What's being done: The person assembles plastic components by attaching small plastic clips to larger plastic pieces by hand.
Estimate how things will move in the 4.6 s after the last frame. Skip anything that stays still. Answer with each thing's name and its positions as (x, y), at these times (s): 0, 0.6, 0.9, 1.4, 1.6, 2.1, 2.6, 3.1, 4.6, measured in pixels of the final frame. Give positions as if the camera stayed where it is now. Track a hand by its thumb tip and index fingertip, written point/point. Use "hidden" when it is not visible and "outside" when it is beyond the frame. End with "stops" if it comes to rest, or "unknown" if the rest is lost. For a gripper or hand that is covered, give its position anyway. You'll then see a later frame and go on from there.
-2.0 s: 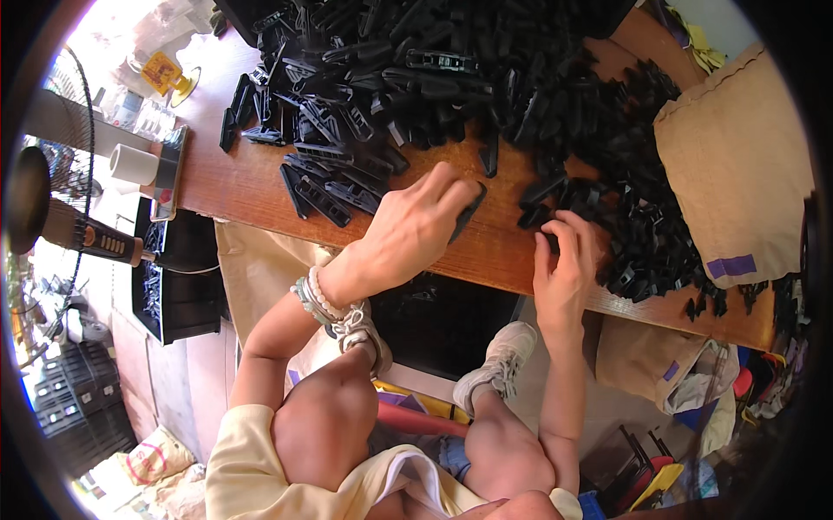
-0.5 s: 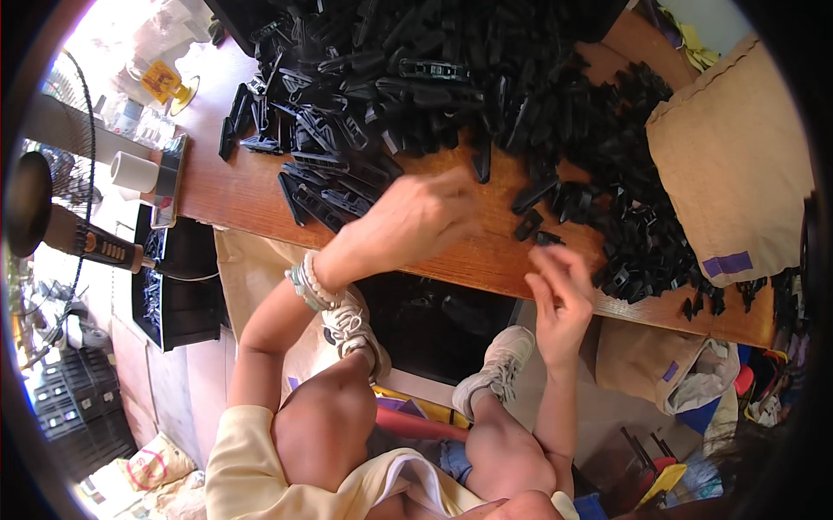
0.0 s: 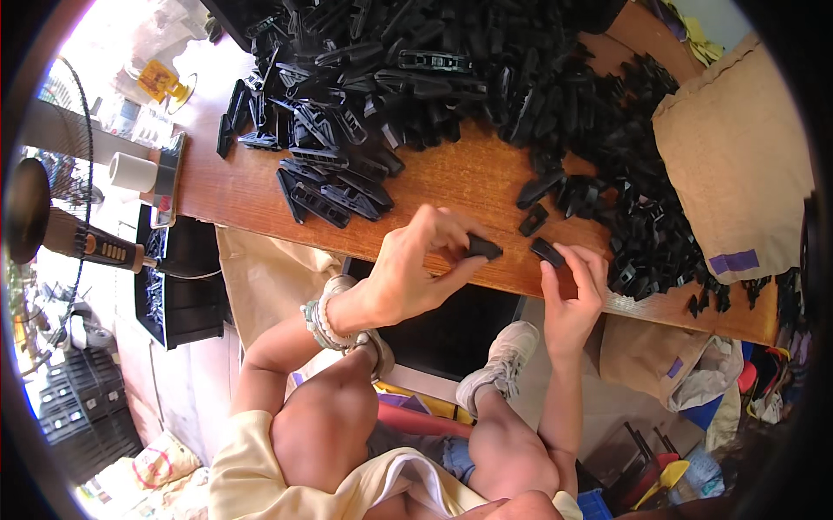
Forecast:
large black plastic clip: (479, 246) (495, 260) (476, 296) hidden hidden hidden hidden hidden hidden
small black plastic insert: (548, 252) (513, 264) hidden hidden hidden hidden hidden hidden hidden
large black plastic clip: (540, 187) (540, 187) (540, 187) (506, 185) (486, 235) (496, 247) (494, 250) hidden hidden
small black plastic insert: (532, 220) (532, 220) (532, 220) (532, 220) (529, 233) (518, 257) (498, 254) hidden hidden
large black plastic clip: (320, 204) (320, 204) (320, 204) (320, 204) (320, 204) (320, 204) (320, 204) (327, 209) (485, 245)
small black plastic insert: hidden hidden hidden (550, 201) (550, 201) (550, 201) (550, 201) (561, 206) (510, 250)
left hand: (478, 257)/(462, 246) (471, 264)/(478, 245) (496, 249)/(497, 204) (475, 211)/(478, 195) (452, 247)/(453, 229) (463, 248)/(469, 226) (478, 262)/(489, 236) (325, 236)/(325, 219) (458, 252)/(465, 230)
right hand: (547, 264)/(557, 245) (517, 273)/(519, 249) (517, 266)/(524, 237) (537, 243)/(551, 221) (526, 245)/(535, 221) (520, 269)/(526, 243) (515, 268)/(512, 244) (550, 208)/(561, 187) (509, 262)/(510, 235)

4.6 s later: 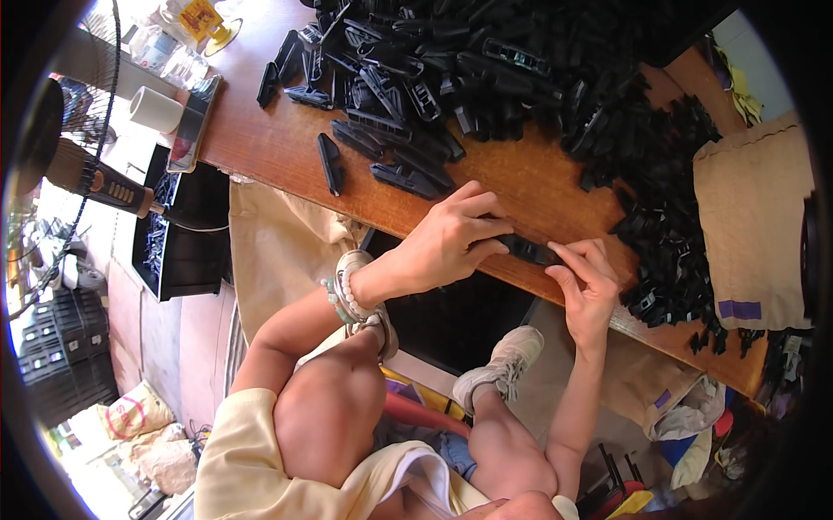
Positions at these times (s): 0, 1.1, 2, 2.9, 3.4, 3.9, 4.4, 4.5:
large black plastic clip: (404, 181) (492, 220) (489, 215) (502, 245) (486, 264) hidden hidden hidden
small black plastic insert: hidden (593, 216) (551, 262) (533, 250) (503, 269) hidden hidden hidden
large black plastic clip: (423, 166) (423, 166) (423, 166) (423, 166) (423, 166) (456, 200) (499, 246) (501, 249)
small black plastic insert: hidden hidden hidden hidden hidden (582, 267) (583, 259) (558, 261)
left hand: (497, 249)/(509, 228) (464, 236)/(478, 221) (533, 272)/(553, 239) (472, 250)/(485, 227) (475, 263)/(487, 235) (446, 225)/(450, 194) (476, 253)/(491, 227) (476, 257)/(488, 234)
right hand: (543, 268)/(550, 242) (609, 198)/(611, 183) (554, 271)/(572, 229) (531, 264)/(536, 239) (521, 269)/(518, 248) (571, 273)/(578, 270) (584, 268)/(585, 260) (552, 272)/(555, 268)

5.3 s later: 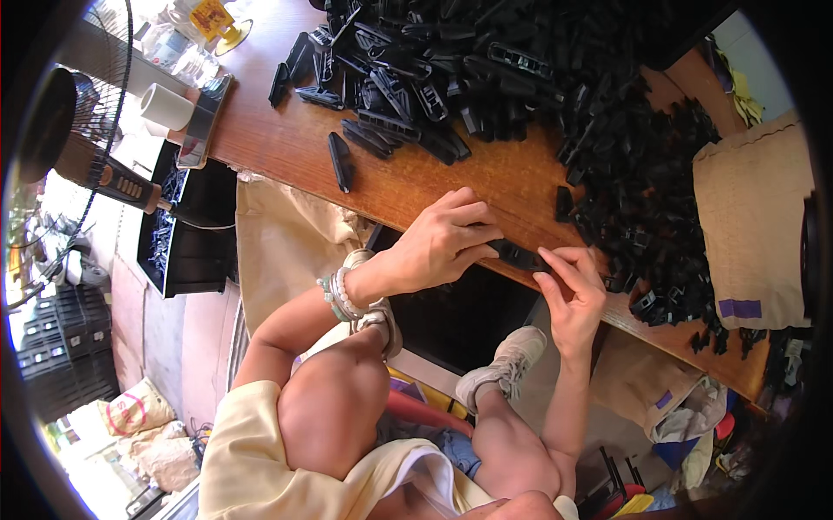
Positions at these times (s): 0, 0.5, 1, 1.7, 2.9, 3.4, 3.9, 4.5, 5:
small black plastic insert: (539, 264) (522, 257) hidden hidden hidden hidden hidden hidden hidden
large black plastic clip: (340, 161) (340, 161) (368, 176) (495, 236) hidden hidden hidden hidden hidden
small black plastic insert: hidden hidden (593, 278) (522, 243) hidden hidden hidden hidden hidden
large black plastic clip: (367, 142) (367, 142) (367, 142) (367, 142) (370, 141) (472, 214) (497, 222) (526, 248) hidden
small black plastic insert: hidden hidden hidden hidden hidden (572, 240) (560, 247) (549, 255) hidden
left hand: (487, 255)/(497, 235) (489, 261)/(497, 240) (350, 191)/(366, 166) (471, 240)/(477, 218) (352, 149)/(353, 124) (455, 234)/(446, 221) (485, 228)/(504, 199) (499, 249)/(510, 231) (419, 171)/(444, 139)
right hand: (534, 276)/(539, 251) (522, 270)/(526, 246) (594, 285)/(601, 266) (523, 251)/(526, 223) (587, 244)/(597, 233) (572, 252)/(578, 224) (557, 261)/(565, 235) (547, 267)/(550, 243) (569, 218)/(563, 187)

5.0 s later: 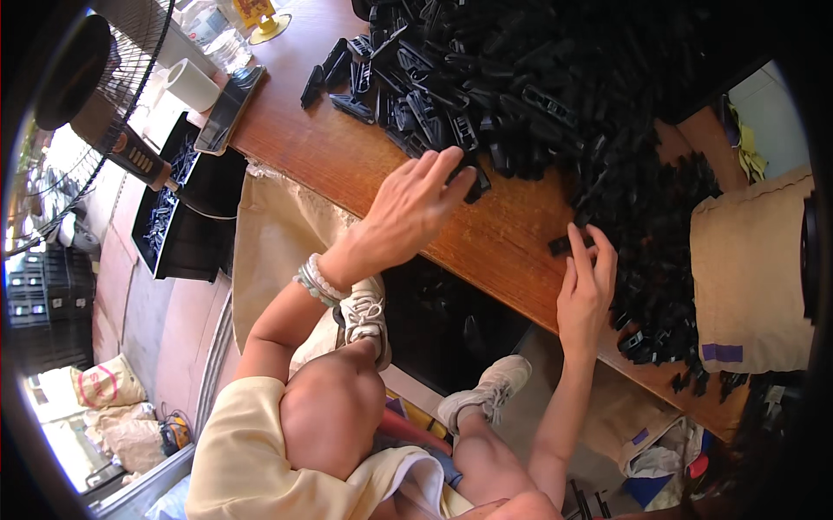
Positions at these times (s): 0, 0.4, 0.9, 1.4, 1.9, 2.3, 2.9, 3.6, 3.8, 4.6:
large black plastic clip: (471, 179) (509, 240) (513, 257) (524, 280) (485, 320) hidden hidden hidden hidden hidden
small black plastic insert: (564, 244) (552, 248) (564, 263) (543, 289) hidden hidden hidden hidden hidden hidden
large black plastic clip: hidden (457, 180) (457, 180) (457, 180) (457, 180) (471, 211) (497, 259) hidden hidden hidden
small black plastic insert: hidden hidden hidden hidden hidden (600, 249) (519, 271) hidden hidden hidden
bunch of large black plastic clips: (397, 94) (397, 94) (397, 94) (397, 94) (397, 94) (397, 94) (397, 94) (397, 94) (398, 91) (463, 154)
left hand: (440, 196)/(469, 170) (482, 274)/(500, 255) (490, 279)/(514, 266) (500, 283)/(507, 264) (482, 262)/(502, 243) (458, 240)/(473, 223) (470, 257)/(478, 237) (374, 91)/(370, 90) (370, 29)/(364, 22) (461, 108)/(450, 86)
right hand: (571, 257)/(570, 228) (556, 259)/(559, 234) (565, 275)/(568, 251) (539, 301)/(545, 280) (553, 292)/(560, 276) (592, 261)/(600, 255) (512, 281)/(519, 254) (525, 297)/(520, 288) (510, 288)/(506, 280) (431, 244)/(425, 220)

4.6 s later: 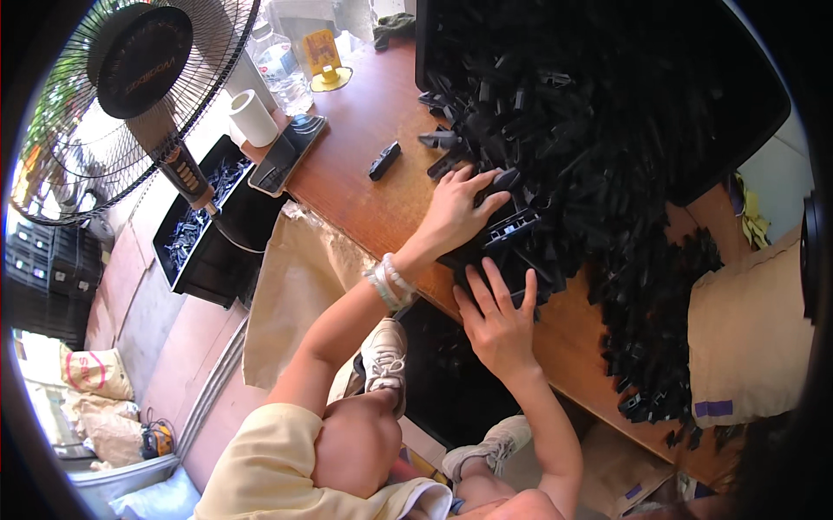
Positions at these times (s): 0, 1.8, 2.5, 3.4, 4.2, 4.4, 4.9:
large black plastic clip: hidden (536, 351) (542, 366) (560, 378) hidden hidden hidden
small black plastic insert: hidden hidden (602, 400) (571, 387) hidden hidden hidden
large black plastic clip: hidden (560, 336) (560, 336) (560, 336) (562, 343) (551, 362) (555, 368)
small black plastic insert: hidden hidden hidden hidden (614, 386) (622, 394) (561, 380)
left hand: (504, 192)/(494, 168) (512, 361)/(533, 351) (524, 384)/(556, 374) (532, 374)/(553, 359) (531, 346)/(550, 337) (523, 366)/(540, 360) (526, 361)/(538, 348)
right hand: (464, 311)/(461, 289) (593, 333)/(613, 309) (590, 400)/(615, 380) (565, 398)/(580, 379) (609, 389)/(619, 375) (615, 388)/(622, 382) (556, 391)/(570, 374)

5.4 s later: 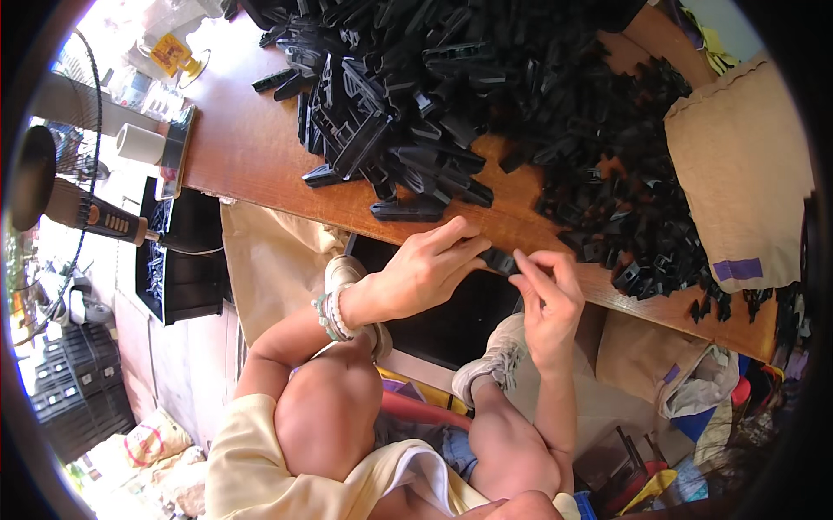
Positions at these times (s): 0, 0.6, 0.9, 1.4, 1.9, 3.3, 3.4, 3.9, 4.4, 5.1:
large black plastic clip: (407, 209) (428, 232) (443, 235) (472, 259) (472, 252) hidden hidden hidden hidden hidden
small black plastic insert: hidden (560, 245) (586, 244) (496, 264) (496, 258) hidden hidden hidden hidden hidden
large black plastic clip: hidden hidden hidden hidden hidden hidden hidden (480, 228) (479, 249) hidden
small black plastic insert: hidden hidden hidden hidden hidden (519, 239) (516, 237) (503, 254) (506, 254) hidden
left hand: (474, 269)/(486, 243) (405, 243)/(418, 231) (460, 288)/(454, 242) (426, 263)/(458, 249) (450, 254)/(465, 220) (424, 229)/(447, 200) (436, 205)/(450, 164) (445, 237)/(455, 223) (450, 252)/(456, 233) (444, 204)/(466, 171)
right hand: (517, 280)/(515, 256) (562, 261)/(572, 242) (578, 259)/(591, 239) (494, 281)/(498, 253) (494, 271)/(498, 246) (527, 237)/(533, 222) (512, 246)/(519, 225) (508, 268)/(516, 244) (505, 267)/(508, 240) (564, 254)/(572, 244)

